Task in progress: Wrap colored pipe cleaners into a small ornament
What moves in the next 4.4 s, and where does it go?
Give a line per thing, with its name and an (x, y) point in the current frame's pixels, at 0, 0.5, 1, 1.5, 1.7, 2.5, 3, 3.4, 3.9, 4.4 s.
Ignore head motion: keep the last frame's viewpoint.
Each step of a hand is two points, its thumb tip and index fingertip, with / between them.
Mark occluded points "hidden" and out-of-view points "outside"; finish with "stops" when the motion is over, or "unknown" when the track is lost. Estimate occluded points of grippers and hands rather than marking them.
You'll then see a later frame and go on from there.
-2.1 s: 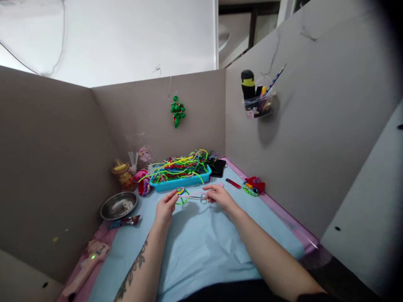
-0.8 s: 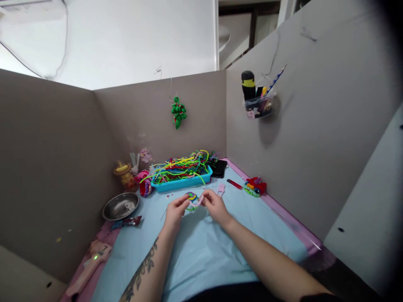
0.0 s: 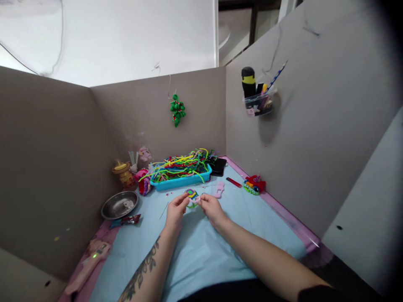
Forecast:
right hand: (196, 200)/(199, 203) (201, 196)/(200, 197) (194, 203)/(196, 207) (190, 208)/(189, 203) (192, 209)/(192, 202) (196, 201)/(194, 201) (197, 199)/(198, 200) (197, 199)/(197, 202) (199, 199)/(197, 201) (199, 198)/(201, 199)

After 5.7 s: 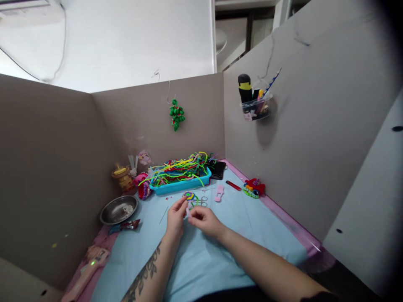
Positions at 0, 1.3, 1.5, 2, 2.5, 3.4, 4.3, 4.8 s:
left hand: (188, 202)/(187, 197) (199, 209)/(200, 213) (193, 206)/(194, 210) (188, 201)/(186, 201) (189, 202)/(183, 193) (190, 202)/(185, 194) (191, 203)/(185, 193) (191, 205)/(188, 197)
right hand: (190, 218)/(192, 222) (203, 203)/(199, 205) (202, 205)/(198, 207) (200, 203)/(199, 204) (198, 207)/(197, 206) (197, 199)/(196, 203) unknown

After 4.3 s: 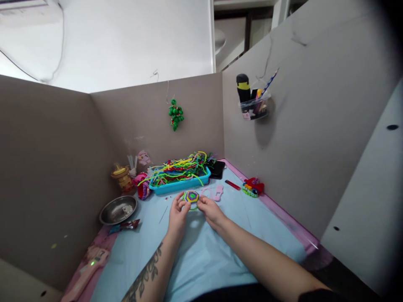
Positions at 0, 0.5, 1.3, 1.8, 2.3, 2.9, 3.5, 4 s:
multicolored pipe cleaner ornament: (192, 198) (194, 199) (196, 196) (192, 198) (192, 197) (189, 199) (183, 196) (186, 198)
left hand: (190, 202)/(184, 193) (191, 204)/(187, 196) (191, 204)/(186, 197) (194, 204)/(187, 194) (196, 208)/(194, 199) (191, 205)/(190, 200) (185, 202)/(184, 197) (188, 203)/(187, 198)

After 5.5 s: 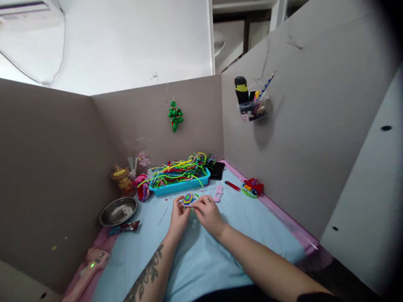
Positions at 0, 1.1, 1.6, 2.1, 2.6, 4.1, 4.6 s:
left hand: (192, 206)/(184, 198) (190, 205)/(189, 198) (192, 206)/(191, 198) (193, 207)/(192, 200) (194, 207)/(193, 200) (187, 203)/(186, 201) (190, 205)/(189, 202)
right hand: (196, 208)/(192, 207) (191, 221)/(183, 221) (198, 204)/(196, 205) (198, 204)/(195, 205) (195, 204)/(194, 208) (200, 202)/(198, 198) (198, 202)/(197, 204)

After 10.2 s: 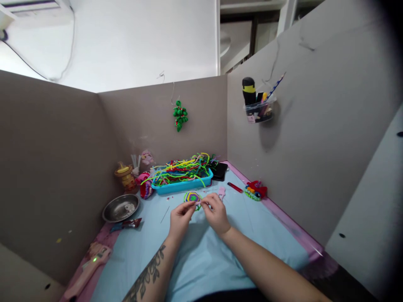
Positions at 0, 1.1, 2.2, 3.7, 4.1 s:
right hand: (203, 202)/(199, 203) (201, 202)/(199, 203) (195, 204)/(195, 201) stops

